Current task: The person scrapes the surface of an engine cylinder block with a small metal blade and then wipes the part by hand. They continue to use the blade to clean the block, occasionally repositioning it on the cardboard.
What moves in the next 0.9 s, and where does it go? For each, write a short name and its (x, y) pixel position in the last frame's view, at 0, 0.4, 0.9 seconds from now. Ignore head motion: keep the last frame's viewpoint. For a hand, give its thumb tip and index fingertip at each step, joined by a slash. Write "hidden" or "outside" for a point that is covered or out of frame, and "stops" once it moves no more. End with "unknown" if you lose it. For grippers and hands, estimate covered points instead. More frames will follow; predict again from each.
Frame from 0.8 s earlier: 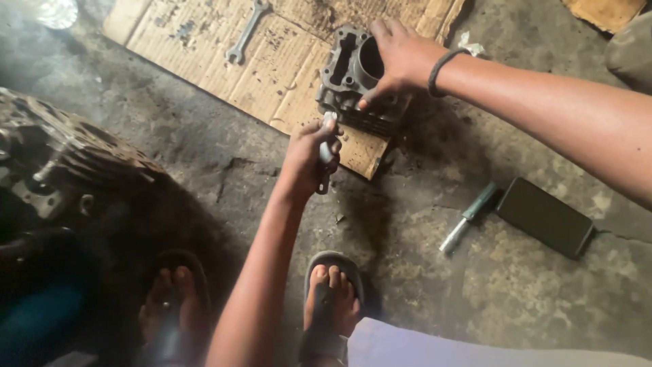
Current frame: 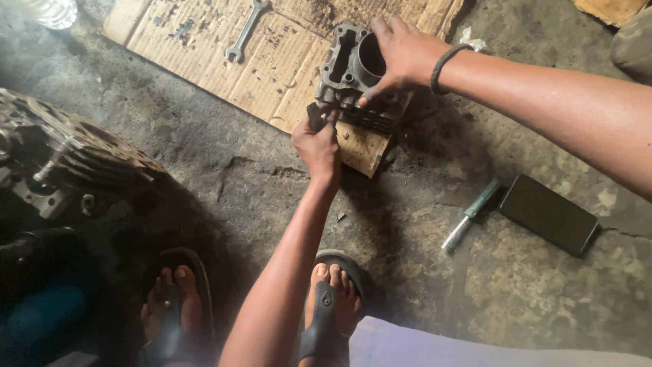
small metal scraper blade: (318, 120) (338, 124) (313, 138)
left hand: (334, 111)/(334, 105) (346, 118)/(348, 114) (316, 139)/(312, 135)

